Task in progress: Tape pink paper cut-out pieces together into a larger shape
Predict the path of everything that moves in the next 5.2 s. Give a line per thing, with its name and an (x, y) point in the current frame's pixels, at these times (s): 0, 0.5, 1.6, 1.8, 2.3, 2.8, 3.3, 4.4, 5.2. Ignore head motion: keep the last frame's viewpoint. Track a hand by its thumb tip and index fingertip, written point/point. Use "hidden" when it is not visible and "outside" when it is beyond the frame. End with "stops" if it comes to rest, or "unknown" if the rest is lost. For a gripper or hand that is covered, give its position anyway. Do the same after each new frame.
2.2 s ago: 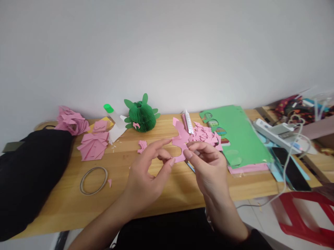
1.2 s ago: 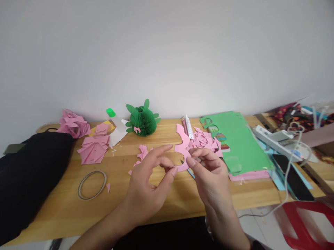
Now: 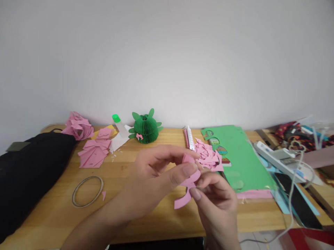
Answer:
pink figure-eight paper cut-out: (190, 181) (190, 180) (184, 164) (185, 162) (176, 155) (176, 160) (177, 165) (177, 164) (181, 165)
left hand: (194, 164)/(200, 160) (192, 162)/(202, 161) (186, 150)/(186, 148) (185, 160)/(185, 166) (175, 151)/(174, 156) (174, 142)/(172, 151) (179, 146)/(176, 155) (176, 172)/(180, 162) (183, 177)/(182, 162)
right hand: (191, 186)/(197, 188) (191, 187)/(198, 189) (184, 154)/(181, 156) (185, 152)/(182, 156) (181, 163)/(180, 172) (177, 167)/(173, 180) (182, 173)/(174, 182) (183, 180)/(178, 180) (183, 184)/(181, 177)

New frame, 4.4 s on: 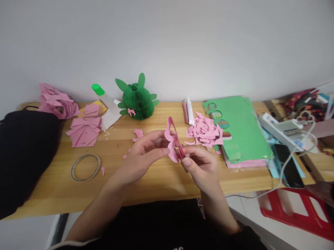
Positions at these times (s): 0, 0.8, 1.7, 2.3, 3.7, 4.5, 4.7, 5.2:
pink figure-eight paper cut-out: (174, 141) (179, 142) (178, 139) (180, 139) (170, 146) (160, 153) (160, 154) (162, 157)
left hand: (172, 150)/(177, 138) (181, 155)/(180, 139) (175, 148)/(175, 134) (171, 146)/(170, 131) (166, 150)/(165, 142) (126, 158)/(126, 154) (94, 168)/(97, 165) (96, 177)/(96, 176)
right hand: (180, 158)/(175, 157) (180, 162)/(178, 155) (186, 153)/(182, 148) (195, 152)/(186, 151) (170, 153)/(172, 149) (165, 152)/(170, 163) (167, 152)/(170, 160) (187, 156)/(190, 154)

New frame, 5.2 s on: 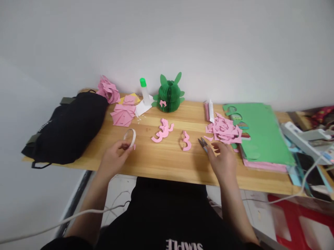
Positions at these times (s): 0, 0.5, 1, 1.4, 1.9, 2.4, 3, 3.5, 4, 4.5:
thin tape roll: (129, 139) (162, 145) (174, 135) (188, 125) (188, 120) (191, 117) (190, 119) (191, 120) (191, 120) (125, 132)
blue-handled thread snips: (206, 147) (208, 150) (208, 151) (211, 151) (215, 145) (205, 131) (201, 130) (203, 131) (205, 133) (206, 133)
left hand: (133, 147)/(131, 147) (166, 155)/(164, 133) (175, 148)/(175, 135) (187, 142)/(186, 123) (190, 141)/(188, 121) (191, 143)/(191, 120) (191, 144)/(192, 123) (192, 144)/(192, 125) (191, 146)/(194, 124) (126, 139)/(128, 126)
right hand: (207, 146)/(208, 146) (207, 159)/(211, 151) (209, 158)/(210, 154) (215, 161)/(212, 153) (216, 151)/(213, 150) (204, 134)/(198, 140) (203, 132)/(207, 146) (203, 132)/(212, 147) (204, 136)/(201, 142) (207, 136)/(205, 142)

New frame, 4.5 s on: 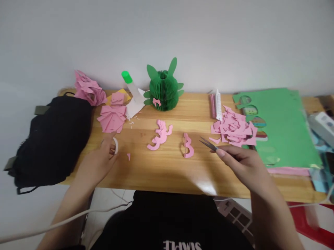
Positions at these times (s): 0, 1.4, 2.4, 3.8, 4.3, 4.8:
blue-handled thread snips: (213, 147) (200, 142) (193, 147) (192, 150) (202, 163) (202, 171)
small white tape piece: hidden (187, 150) (186, 133) (185, 141) (185, 149) hidden
left hand: (118, 151)/(118, 135) (184, 150)/(184, 152) (184, 135)/(185, 137) (186, 142)/(184, 144) (182, 146)/(185, 136) (184, 158)/(199, 151)
right hand: (214, 151)/(210, 154) (184, 152)/(189, 154) (201, 148)/(190, 163) (199, 155)/(192, 171) (200, 167)/(201, 174) (201, 172)/(206, 185)

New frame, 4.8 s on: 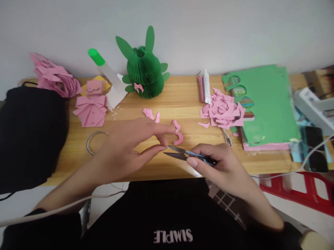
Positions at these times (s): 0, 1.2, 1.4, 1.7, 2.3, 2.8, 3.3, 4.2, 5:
blue-handled thread snips: (188, 156) (192, 138) (196, 130) (190, 130) (190, 124) (184, 121) stops
small white tape piece: hidden (184, 140) (187, 131) (182, 132) (180, 126) (174, 122) hidden hidden hidden
left hand: (167, 144)/(181, 135) (172, 142)/(174, 131) (176, 150)/(185, 143) (174, 143)/(182, 138) (172, 135)/(176, 122) stops
right hand: (186, 157)/(193, 169) (182, 141)/(184, 144) (187, 131)/(188, 137) (183, 131)/(185, 137) (181, 126)/(183, 132) (177, 124)/(180, 132) (178, 125)/(178, 131) (178, 124)/(178, 130) (177, 125)/(183, 131)

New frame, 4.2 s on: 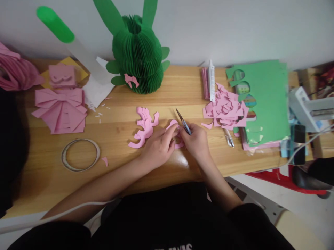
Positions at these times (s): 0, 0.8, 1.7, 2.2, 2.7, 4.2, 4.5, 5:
blue-handled thread snips: (185, 124) (186, 123) (190, 120) (204, 121) (203, 133) (191, 133) (191, 133) (193, 131)
left hand: (173, 139)/(179, 124) (173, 139)/(180, 124) (175, 140)/(181, 120) (178, 141)/(180, 129) (179, 153)/(186, 145) (182, 155)/(181, 144) stops
right hand: (179, 126)/(179, 132) (179, 126)/(185, 134) (180, 126)/(186, 130) (192, 125)/(193, 132) (190, 141)/(191, 146) (184, 140)/(185, 143) (184, 140)/(186, 143) (183, 139)/(189, 143)

